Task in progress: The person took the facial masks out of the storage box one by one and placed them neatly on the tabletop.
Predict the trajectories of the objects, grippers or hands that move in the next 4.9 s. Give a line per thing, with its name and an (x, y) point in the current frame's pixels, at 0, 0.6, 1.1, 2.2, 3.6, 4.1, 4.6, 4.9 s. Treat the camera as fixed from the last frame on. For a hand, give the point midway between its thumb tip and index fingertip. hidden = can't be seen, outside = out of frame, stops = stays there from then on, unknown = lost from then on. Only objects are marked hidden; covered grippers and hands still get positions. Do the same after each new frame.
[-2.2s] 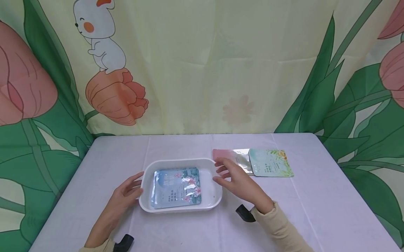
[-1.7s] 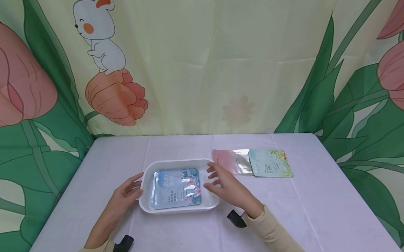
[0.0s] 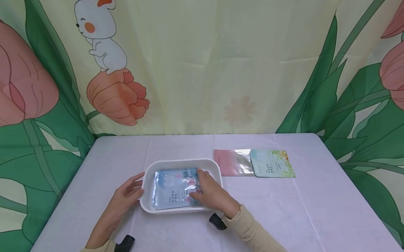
blue mask packet with pink flowers: (177, 188) (175, 189) (175, 190) (177, 189) (199, 177) (209, 174) (218, 173) (224, 172)
right hand: (195, 182) (193, 184) (192, 187) (191, 181) (215, 169) (225, 165) (236, 164) (242, 163)

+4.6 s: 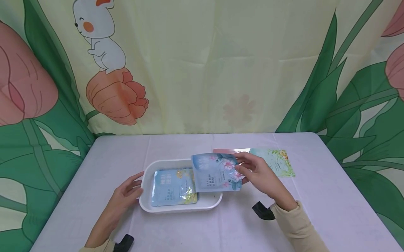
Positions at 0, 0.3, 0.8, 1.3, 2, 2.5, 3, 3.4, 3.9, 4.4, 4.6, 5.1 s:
blue mask packet with pink flowers: (217, 172) (223, 171) (232, 170) (241, 168) (250, 167) (249, 173) (248, 180) (246, 185) (244, 187) (243, 189) (242, 190) (241, 191)
right hand: (235, 164) (241, 163) (253, 161) (263, 159) (272, 158) (271, 163) (266, 170) (264, 175) (262, 179) (260, 183) (261, 182) (260, 177)

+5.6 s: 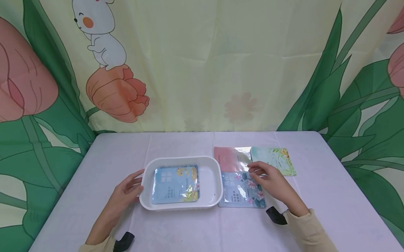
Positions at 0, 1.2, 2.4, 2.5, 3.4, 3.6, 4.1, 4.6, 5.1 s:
right hand: (252, 171) (219, 173) (201, 179) (200, 180) (194, 186) (194, 187) (192, 185) stops

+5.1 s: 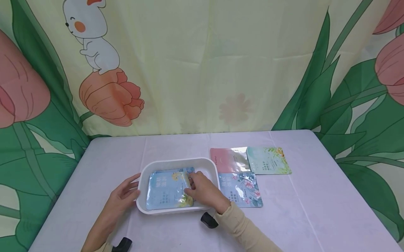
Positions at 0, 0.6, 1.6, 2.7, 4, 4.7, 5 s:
blue mask packet with yellow flowers: (170, 190) (170, 191) (173, 189) (190, 182) (219, 170) (232, 170) (237, 168)
right hand: (187, 187) (186, 186) (188, 180) (206, 174) (236, 164) (251, 163) (257, 162)

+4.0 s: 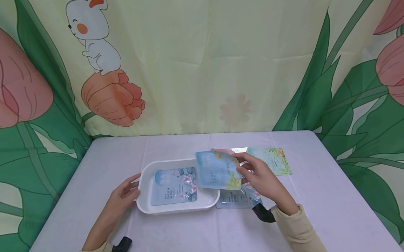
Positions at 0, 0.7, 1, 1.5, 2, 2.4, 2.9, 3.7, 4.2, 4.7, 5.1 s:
blue mask packet with yellow flowers: (218, 170) (231, 170) (237, 169) (245, 168) (255, 171) (260, 174) (266, 178) (271, 183) (274, 186) (276, 188) (276, 188)
right hand: (236, 164) (251, 163) (257, 162) (267, 161) (275, 163) (281, 165) (286, 168) (290, 173) (294, 176) (297, 179) (298, 180)

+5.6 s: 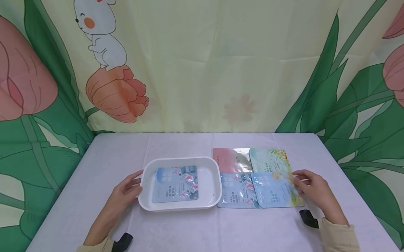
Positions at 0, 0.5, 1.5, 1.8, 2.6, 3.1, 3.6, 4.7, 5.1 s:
right hand: (297, 178) (284, 174) (256, 169) (248, 170) (226, 168) (216, 168) (207, 171) (194, 179) (192, 183)

